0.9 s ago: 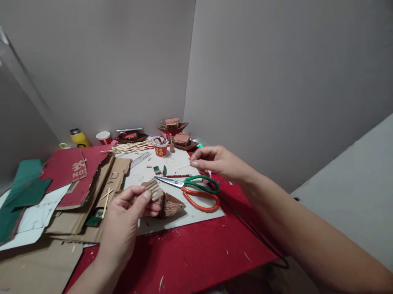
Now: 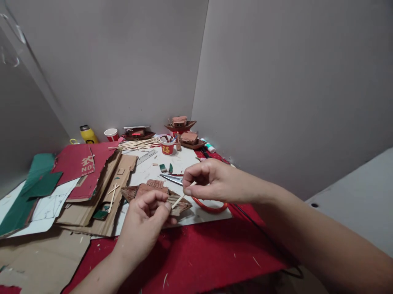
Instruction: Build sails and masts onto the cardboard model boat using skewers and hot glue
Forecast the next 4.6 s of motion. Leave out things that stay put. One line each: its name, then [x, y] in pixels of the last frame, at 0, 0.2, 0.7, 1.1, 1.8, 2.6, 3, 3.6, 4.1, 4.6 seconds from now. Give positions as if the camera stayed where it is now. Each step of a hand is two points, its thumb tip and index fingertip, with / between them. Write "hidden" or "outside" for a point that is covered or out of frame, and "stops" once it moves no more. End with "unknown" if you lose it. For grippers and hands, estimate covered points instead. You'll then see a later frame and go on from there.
small corrugated cardboard piece: [178, 204] [178, 204] [176, 210] [176, 210] [156, 194] [152, 190] [89, 175] hidden hidden [179, 234]
short pale wooden stick: [183, 196] [183, 194] [180, 189] [180, 190] [152, 174] [195, 167] [195, 182] [186, 172] stops
thick wooden skewer piece: [113, 198] [113, 198] [113, 198] [113, 198] [113, 198] [113, 198] [113, 198] [113, 193] [119, 197] [186, 220]
left hand: [176, 202]/[172, 204] [179, 204]/[173, 206] [181, 205]/[176, 207] [177, 200]/[181, 210] [160, 191]/[154, 193] [153, 184]/[150, 189] [90, 169]/[86, 173] [113, 201]/[111, 207] [121, 196]/[113, 206] [193, 212]/[179, 230]
right hand: [189, 194]/[190, 197] [186, 191]/[189, 194] [176, 195]/[178, 193] [176, 196]/[178, 196] [191, 157]/[187, 161] [201, 151]/[200, 161] [191, 172]/[198, 179] [193, 166]/[188, 166] [193, 166]/[187, 162] [196, 206]/[188, 209]

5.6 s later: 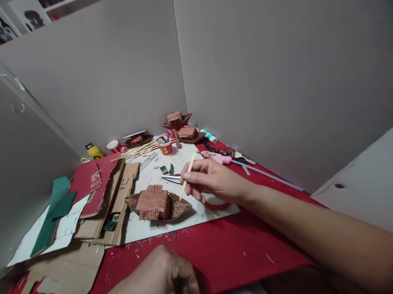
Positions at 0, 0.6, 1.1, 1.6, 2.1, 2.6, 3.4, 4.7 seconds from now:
small corrugated cardboard piece: hidden [171, 218] [167, 209] [172, 216] [176, 217] [179, 228] [182, 222] hidden
thick wooden skewer piece: [187, 176] [186, 185] [173, 181] [186, 188] [182, 193] [181, 198] [185, 204] [199, 213]
left hand: outside [175, 217]/[169, 217] [170, 205]/[168, 207] [171, 212]/[171, 212] [169, 213]/[173, 208] [179, 222]/[183, 218] [183, 228]/[175, 217] [171, 239]/[176, 226]
right hand: [180, 176]/[185, 183] [180, 186]/[184, 186] [176, 187]/[186, 194] [178, 188]/[186, 189] [173, 191]/[182, 191] [170, 200]/[181, 200] [175, 214]/[180, 216] [171, 230]/[184, 235]

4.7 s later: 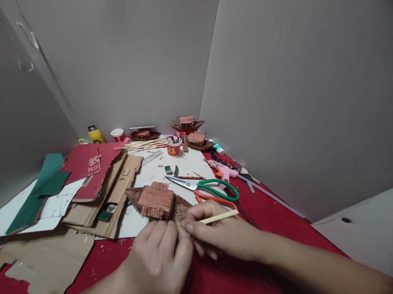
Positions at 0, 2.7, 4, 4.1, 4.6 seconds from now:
thick wooden skewer piece: [212, 219] [234, 189] [221, 203] [224, 208] [229, 207]
green cardboard piece with brown back: [53, 183] [56, 178] [162, 206] [179, 212] [189, 217]
left hand: [182, 241]/[186, 228] [64, 183]/[54, 171] [153, 200]/[147, 191] [168, 205]/[162, 195] [180, 209]/[173, 209]
right hand: [182, 231]/[196, 239] [202, 173]/[188, 191] [193, 202]/[192, 216] [197, 216]/[192, 221] [202, 223]/[198, 229]

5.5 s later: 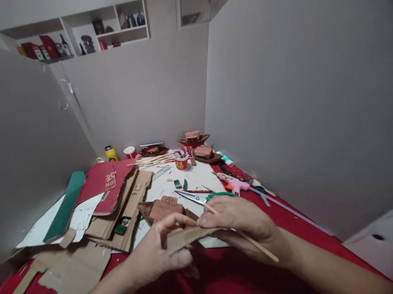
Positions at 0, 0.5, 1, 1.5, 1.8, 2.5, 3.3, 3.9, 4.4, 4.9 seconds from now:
thick wooden skewer piece: [241, 233] [236, 268] [185, 207] [169, 189] stops
green cardboard piece with brown back: [190, 236] [191, 270] [217, 280] [211, 281] [210, 285] [203, 283] [158, 216] [166, 225] stops
scissors with orange and green handles: [209, 202] [209, 202] [209, 202] [209, 202] [209, 202] [211, 207] [237, 224] [228, 249] [230, 252] [232, 255]
left hand: [194, 258]/[195, 229] [189, 259]/[191, 243] outside/[209, 278] outside/[209, 293] outside [195, 283]/[197, 265] [154, 214]/[157, 194] [163, 225]/[166, 202] [166, 228]/[171, 205] [165, 226]/[169, 202]
right hand: [215, 233]/[200, 231] [213, 271]/[194, 263] [191, 188]/[190, 189] [170, 185]/[169, 178] [205, 186]/[201, 181] [228, 217]/[221, 212] [236, 249]/[224, 222] [234, 275]/[226, 265] [233, 280]/[232, 272] [225, 276]/[242, 281]

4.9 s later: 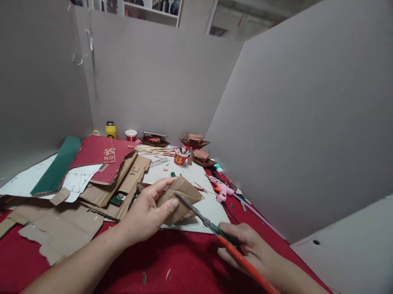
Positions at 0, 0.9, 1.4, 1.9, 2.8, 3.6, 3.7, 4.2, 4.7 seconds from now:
green cardboard piece with brown back: [180, 201] [121, 202] hidden hidden [154, 194] [153, 218] [152, 218] [136, 202] [145, 201]
brown-backed cardboard offcut: hidden [133, 178] [77, 186] [75, 179] stops
scissors with orange and green handles: [221, 235] [164, 206] [181, 204] [208, 205] [206, 229] [201, 247] [200, 247] [201, 246] [196, 252]
left hand: [181, 198]/[184, 180] [129, 185]/[120, 160] [85, 166]/[87, 161] [129, 190]/[135, 187] [155, 188]/[148, 189] [156, 215]/[154, 220] [156, 212]/[155, 220] [142, 200]/[134, 194] [158, 203]/[146, 200]
right hand: [216, 248]/[227, 254] [154, 215]/[172, 221] [175, 206]/[187, 229] [209, 205]/[204, 228] [210, 251]/[194, 231] [198, 271]/[196, 263] [200, 273]/[196, 265] [200, 269]/[196, 263] [194, 279]/[193, 264]

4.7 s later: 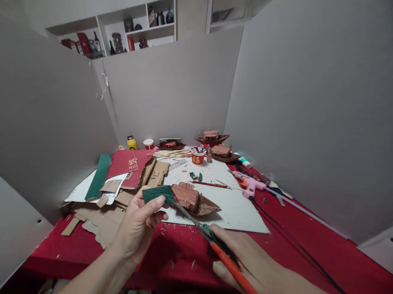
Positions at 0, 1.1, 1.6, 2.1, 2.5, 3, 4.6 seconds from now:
green cardboard piece with brown back: [158, 196] [128, 270] outside outside [128, 286] [147, 253] [162, 262]
scissors with orange and green handles: [212, 241] [196, 291] [202, 290] [209, 289] [214, 289] [218, 261] [218, 278]
left hand: [167, 197]/[160, 196] [143, 267]/[138, 263] unknown
right hand: [211, 263]/[212, 253] outside unknown

